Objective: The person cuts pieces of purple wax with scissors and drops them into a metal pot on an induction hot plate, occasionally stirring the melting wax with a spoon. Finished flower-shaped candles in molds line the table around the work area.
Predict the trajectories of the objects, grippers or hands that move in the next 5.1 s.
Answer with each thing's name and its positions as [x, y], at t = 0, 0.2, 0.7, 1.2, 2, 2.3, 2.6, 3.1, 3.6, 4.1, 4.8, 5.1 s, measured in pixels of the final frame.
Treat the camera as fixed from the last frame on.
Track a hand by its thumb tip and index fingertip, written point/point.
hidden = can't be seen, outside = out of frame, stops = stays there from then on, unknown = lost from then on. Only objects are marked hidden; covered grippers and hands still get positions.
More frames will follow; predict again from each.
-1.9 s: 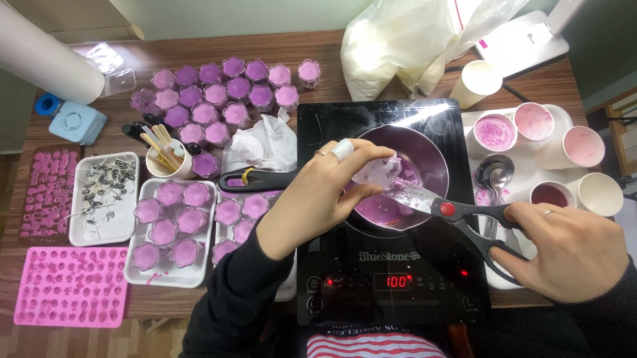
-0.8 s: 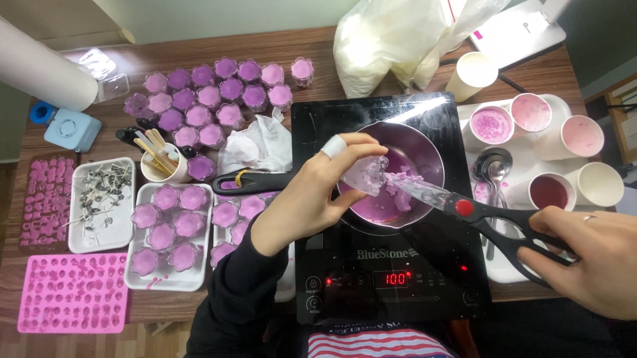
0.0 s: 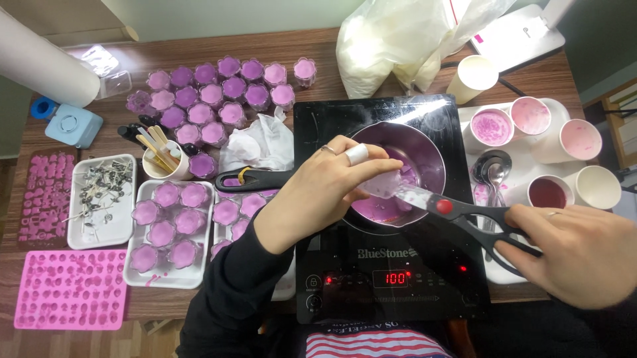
black scissors with red pivot: [450, 209] [455, 202] [455, 205] [444, 201] [451, 207] [452, 194] [453, 185] [449, 185] [464, 191] [480, 217] [462, 210] [465, 207]
clear flower-shaped candle cup: [381, 183] [383, 181] [394, 180] [388, 173] [382, 161] [400, 165] [404, 166] [396, 164] [366, 165] [364, 169] [375, 172] [378, 169]
left hand: [367, 198]/[400, 162] [376, 195]/[404, 161] [380, 194]/[413, 161] [369, 169]/[402, 150] [394, 188]/[400, 132] [404, 191]/[437, 159] [404, 191]/[435, 162] [390, 178]/[422, 158] [388, 188]/[379, 125] [366, 186]/[383, 147] [373, 182]/[399, 154] [369, 169]/[398, 151]
right hand: [498, 245]/[514, 222] [506, 248]/[516, 224] [498, 241]/[513, 217] [487, 235]/[505, 216] [492, 244]/[515, 228] [493, 236]/[521, 225] [476, 222]/[519, 230] [475, 221]/[514, 219] [493, 242]/[520, 240] [523, 272]/[545, 256] [518, 266]/[531, 260] [526, 266]/[531, 256]

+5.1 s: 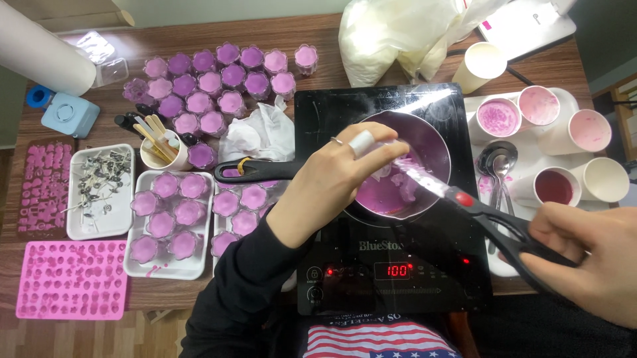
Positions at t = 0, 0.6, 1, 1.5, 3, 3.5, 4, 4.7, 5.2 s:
black scissors with red pivot: [470, 204] [460, 209] [458, 207] [461, 205] [460, 206] [457, 207] [463, 203] [470, 191] [446, 212]
clear flower-shaped candle cup: [382, 164] [400, 172] [403, 172] [394, 168] [388, 165] [401, 166] [395, 169] [376, 158] [369, 164]
left hand: [373, 164]/[403, 145] [387, 167]/[410, 152] [384, 162]/[411, 143] [383, 163]/[403, 144] [380, 159]/[398, 138] [381, 160]/[410, 137] [374, 164]/[405, 138] [368, 181]/[375, 132] [371, 188]/[366, 134]
right hand: [531, 264]/[536, 254] [519, 261]/[530, 253] [512, 259]/[525, 245] [510, 257]/[522, 249] [509, 257]/[525, 245] [501, 257]/[517, 241] [512, 250]/[528, 234] [520, 243]/[532, 227] [467, 260]/[471, 257]

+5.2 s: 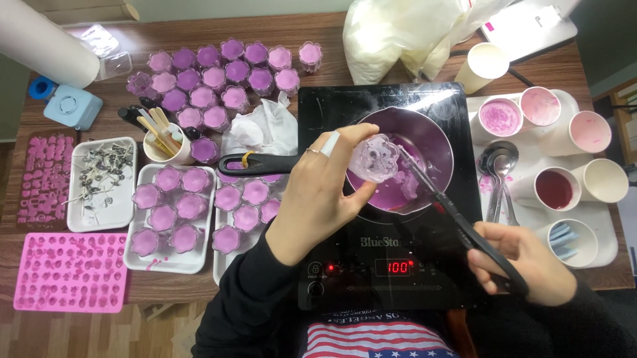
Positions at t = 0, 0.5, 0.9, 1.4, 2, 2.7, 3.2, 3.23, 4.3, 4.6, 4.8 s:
black scissors with red pivot: [449, 211] [430, 197] [394, 187] [346, 201] [292, 220] [288, 224] [290, 216] [290, 216] [447, 182] [465, 181] [456, 188]
clear flower-shaped candle cup: [374, 159] [374, 179] [346, 193] [262, 251] [253, 254] [253, 249] [252, 245] [252, 245] hidden hidden hidden
flower-shaped cup of purple wax: hidden [239, 270] [239, 270] hidden hidden hidden [235, 265] [233, 265] [360, 168] [360, 145] [365, 149]
left hand: [375, 183]/[372, 129] [371, 199]/[369, 153] [361, 213]/[334, 169] [276, 264]/[243, 223] [264, 268]/[240, 237] [264, 265]/[238, 232] [251, 275]/[217, 245] [251, 274]/[215, 246] [369, 190]/[363, 140] [367, 171]/[369, 115] [372, 173]/[376, 119]
right hand: [469, 258]/[473, 256] [443, 253]/[433, 256] [392, 243]/[389, 242] [325, 262]/[325, 240] [278, 277]/[280, 256] [274, 276]/[277, 252] [278, 270]/[281, 247] [278, 269]/[281, 247] [453, 217]/[465, 200] [501, 216]/[515, 196] [504, 218]/[514, 187]

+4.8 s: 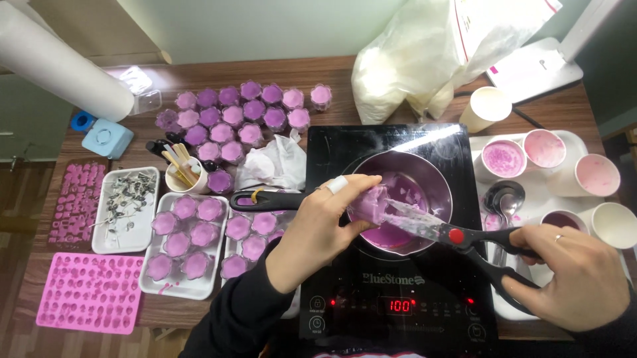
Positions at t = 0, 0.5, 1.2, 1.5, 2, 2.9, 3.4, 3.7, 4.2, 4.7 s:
black scissors with red pivot: [461, 239] [467, 240] [467, 235] [465, 231] [459, 228] [454, 227] [452, 231] stops
flower-shaped cup of purple wax: [369, 205] [382, 211] [379, 216] [381, 216] [378, 217] [377, 216] [377, 217] [379, 217] stops
left hand: [376, 226]/[380, 179] [383, 227]/[396, 186] [375, 234]/[397, 191] [373, 232]/[399, 190] [379, 234]/[398, 191] [380, 235]/[395, 190] [380, 236]/[396, 192] [374, 228]/[399, 192] [373, 221]/[400, 191] [369, 231]/[398, 196]
right hand: [509, 273]/[518, 242] [514, 284]/[528, 245] [512, 270]/[524, 237] [510, 267]/[523, 231] [497, 255]/[519, 231] [495, 250]/[518, 235] [481, 248]/[513, 243] [480, 251]/[513, 247] [491, 250]/[512, 240] [479, 244]/[522, 248]

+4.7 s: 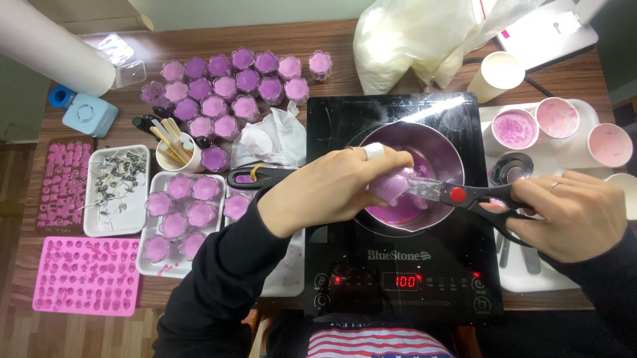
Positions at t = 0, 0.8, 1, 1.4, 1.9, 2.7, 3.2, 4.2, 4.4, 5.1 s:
black scissors with red pivot: [463, 197] [470, 201] [475, 203] [475, 202] [480, 196] [463, 188] [463, 189] [480, 190] [478, 190] [472, 194]
flower-shaped cup of purple wax: [390, 186] [392, 184] [385, 178] [385, 175] [398, 180] [391, 177] [394, 177] [384, 166] [385, 169] [388, 172]
left hand: [376, 196]/[409, 157] [389, 206]/[410, 160] [387, 198]/[400, 152] [383, 199]/[400, 148] [393, 206]/[413, 153] [384, 199]/[406, 150] [388, 193]/[408, 145] [369, 168]/[398, 136] [374, 170]/[398, 140] [380, 154]/[384, 151]
right hand: [490, 207]/[536, 210] [512, 227]/[534, 211] [519, 229]/[537, 214] [502, 224]/[536, 208] [510, 216]/[542, 200] [485, 195]/[524, 195] [497, 205]/[534, 201] [503, 223]/[546, 201] [509, 221]/[543, 201] [492, 227]/[539, 206]

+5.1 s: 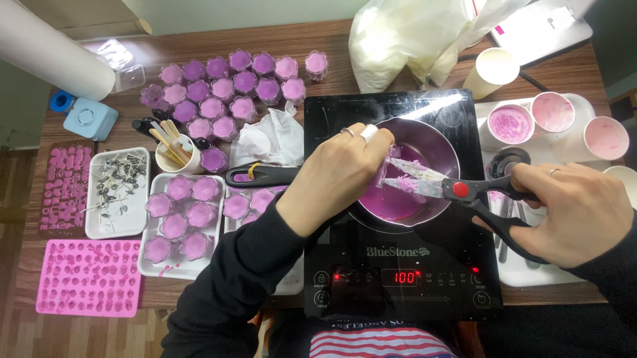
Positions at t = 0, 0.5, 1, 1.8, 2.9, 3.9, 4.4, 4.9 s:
black scissors with red pivot: [466, 191] [456, 194] [448, 186] [452, 183] [465, 186] [472, 189] [481, 171] [468, 182]
flower-shaped cup of purple wax: [380, 170] [389, 176] [390, 175] [390, 175] [379, 163] [395, 147] [376, 146] [375, 152]
left hand: [372, 152]/[376, 149] [378, 154]/[377, 159] [378, 150]/[376, 157] [383, 141]/[380, 151] [367, 143]/[367, 141] [406, 171]/[394, 121] [388, 173]/[379, 122] [371, 164]/[375, 125]
right hand: [486, 223]/[531, 201] [492, 222]/[525, 202] [479, 209]/[513, 191] [498, 203]/[515, 194] [511, 206]/[528, 199] [485, 222]/[534, 208] [493, 217]/[537, 214] [484, 221]/[540, 206]

